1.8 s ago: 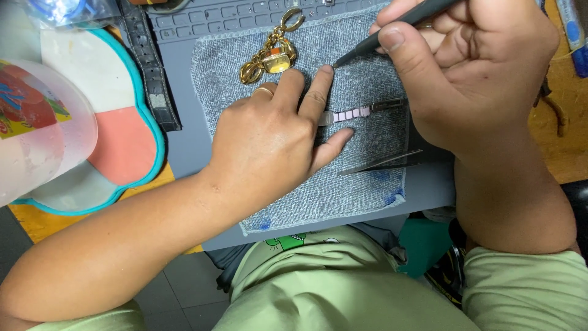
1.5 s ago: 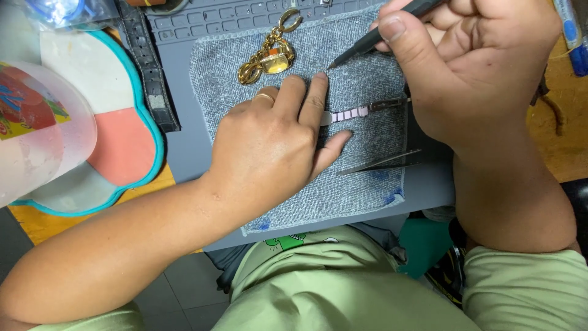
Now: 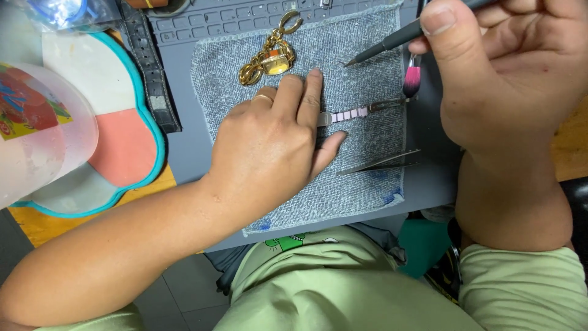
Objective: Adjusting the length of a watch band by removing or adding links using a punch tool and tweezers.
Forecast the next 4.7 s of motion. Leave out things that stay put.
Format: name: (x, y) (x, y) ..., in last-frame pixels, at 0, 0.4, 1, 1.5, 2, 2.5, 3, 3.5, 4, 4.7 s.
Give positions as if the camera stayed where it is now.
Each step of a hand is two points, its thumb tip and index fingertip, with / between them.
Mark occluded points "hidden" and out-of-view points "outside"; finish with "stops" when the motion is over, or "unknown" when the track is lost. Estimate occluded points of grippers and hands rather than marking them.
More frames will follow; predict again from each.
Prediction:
dark gray pen-shaped punch tool: (409, 32) (428, 78) (397, 94) (395, 95) (394, 105) (386, 139) (390, 143) (397, 154) (402, 150) (394, 155)
watch with pink link band: (323, 119) (324, 119) (323, 119) (322, 119) (321, 119) (322, 118) (319, 124) (311, 124) (311, 124) (320, 125)
left hand: (343, 136)/(314, 71) (331, 149)/(310, 105) (327, 154)/(312, 115) (328, 156)/(313, 116) (329, 157)/(314, 115) (329, 158)/(316, 116) (329, 173)/(314, 121) (330, 175)/(314, 122) stops
right hand: outside (382, 81)/(411, 60) (360, 116)/(377, 86) (358, 116)/(377, 85) (349, 129)/(383, 90) (355, 154)/(361, 124) (363, 168)/(360, 139) (380, 179)/(349, 151) (383, 176)/(361, 161) (375, 177)/(355, 158)

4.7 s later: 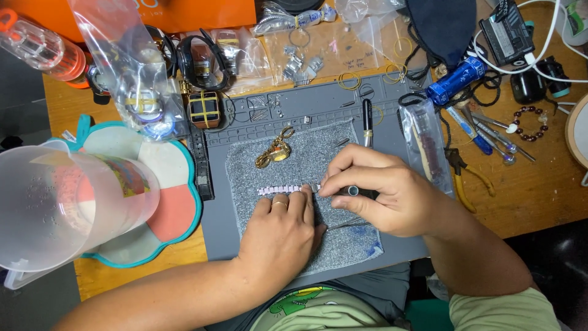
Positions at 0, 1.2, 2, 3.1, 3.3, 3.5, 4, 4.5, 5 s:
dark gray pen-shaped punch tool: (341, 190) (343, 187) (340, 185) (342, 183) (340, 179) (341, 177) (344, 174) (355, 142) (350, 137)
left hand: (322, 225)/(305, 186) (315, 212)/(307, 188) (320, 218)/(307, 187) (320, 211)/(308, 184) (320, 210)/(309, 183) (321, 210)/(308, 184) (319, 208)/(308, 184) (326, 208)/(309, 181) (327, 200)/(307, 165)
right hand: (333, 203)/(321, 193) (332, 205)/(322, 189) (336, 196)/(320, 170) (338, 195)/(326, 173) (341, 197)/(326, 168) (343, 193)/(327, 164) (343, 191)/(332, 159) (346, 146)/(353, 122) (345, 140)/(351, 119)

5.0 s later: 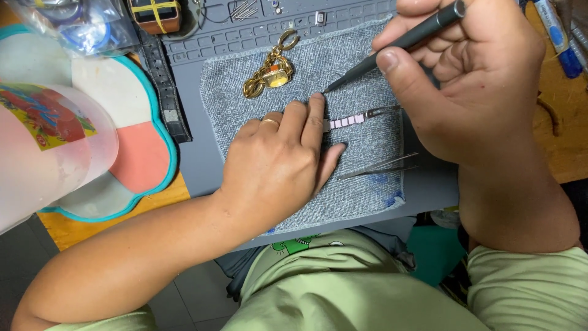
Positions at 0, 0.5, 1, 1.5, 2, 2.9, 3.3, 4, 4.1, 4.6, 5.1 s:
dark gray pen-shaped punch tool: (397, 48) (411, 41) (388, 98) (371, 110) (362, 115) (360, 120) (360, 122) (351, 140) (350, 141) (339, 154) (299, 145)
watch with pink link band: (326, 125) (324, 126) (316, 127) (323, 123) (321, 124) (320, 123) (320, 123) (326, 124) (327, 123) (302, 130) (301, 135)
left hand: (343, 145)/(317, 95) (341, 143)/(316, 97) (314, 154)/(295, 113) (304, 153)/(297, 134) (306, 143)/(295, 132) (304, 142)/(295, 131) (304, 141)/(294, 131) (297, 153)/(316, 130) (296, 154)/(324, 127) (293, 153)/(328, 127) (293, 155)/(322, 133)
right hand: (387, 53)/(405, 10) (402, 30)/(413, 23) (368, 103)/(385, 75) (353, 123)/(362, 91) (349, 129)/(362, 92) (347, 139)/(359, 95) (343, 142)/(357, 96) (340, 163)/(345, 115) (343, 167)/(344, 118) (335, 173)/(326, 130) (309, 171)/(310, 150)

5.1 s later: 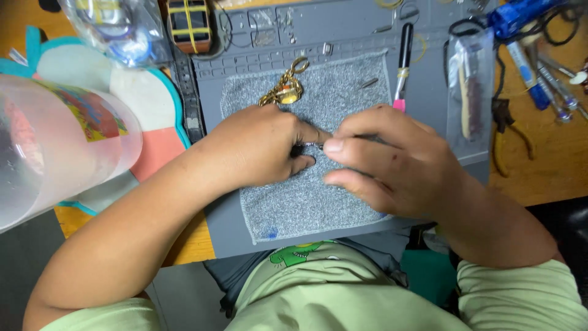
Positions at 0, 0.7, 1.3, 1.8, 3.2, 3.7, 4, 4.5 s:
dark gray pen-shaped punch tool: (322, 146) hidden hidden hidden (345, 155) stops
left hand: (308, 162)/(334, 144) (313, 166)/(323, 154) (313, 163)/(322, 150) (317, 162)/(328, 146) stops
right hand: (327, 171)/(334, 149) (335, 171)/(333, 151) (340, 176)/(325, 176) (353, 172)/(333, 177) (347, 175)/(334, 173) (350, 165)/(336, 166) (354, 164)/(340, 164) (350, 172)/(335, 168)

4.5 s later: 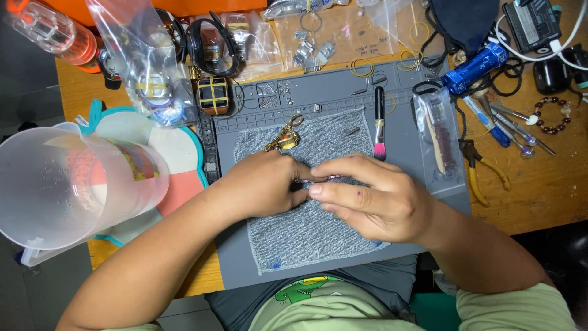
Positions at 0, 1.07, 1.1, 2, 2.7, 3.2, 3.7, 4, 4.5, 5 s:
dark gray pen-shaped punch tool: (320, 180) hidden hidden hidden (336, 174) (331, 175) (329, 175) (331, 171) (351, 163) (350, 163)
watch with pink link band: (308, 181) (306, 181) (306, 181) (309, 181) (313, 178) (315, 178) (315, 178) (314, 178) (323, 177) (322, 178)
left hand: (309, 193)/(316, 181) (310, 195)/(317, 181) (310, 195)/(317, 181) (308, 200)/(318, 181) (306, 201)/(312, 168) (311, 194)/(305, 170) (312, 193)/(304, 172) (311, 193)/(305, 172) (303, 184)/(303, 186) (302, 181)/(302, 186)
right hand: (328, 195)/(314, 190) (332, 189)/(317, 177) (330, 188)/(315, 178) (333, 185)/(322, 176) (348, 190)/(346, 166) (339, 190)/(338, 165) (342, 196)/(338, 169) (342, 190)/(339, 162) (357, 180)/(360, 149) (354, 177)/(356, 149)

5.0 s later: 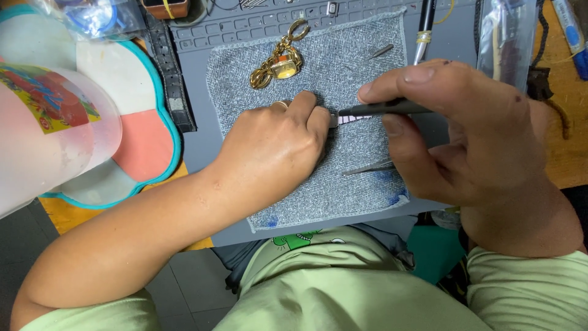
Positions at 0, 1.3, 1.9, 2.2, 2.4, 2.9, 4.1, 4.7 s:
dark gray pen-shaped punch tool: (390, 108) (385, 103) (391, 91) (383, 92) (384, 89) (382, 91) (384, 96) (387, 89)
left hand: (305, 125)/(305, 132) (324, 125)/(308, 116) (318, 126)/(307, 121) (320, 125)/(308, 120) (321, 124)/(309, 120) (322, 129)/(313, 120) (321, 129)/(308, 132) (328, 125)/(311, 122)
right hand: (392, 129)/(408, 82) (383, 120)/(393, 73) (390, 114)/(408, 46) (381, 107)/(398, 50) (382, 105)/(398, 44) (384, 94)/(395, 37) (384, 102)/(399, 37) (394, 89)/(408, 30)

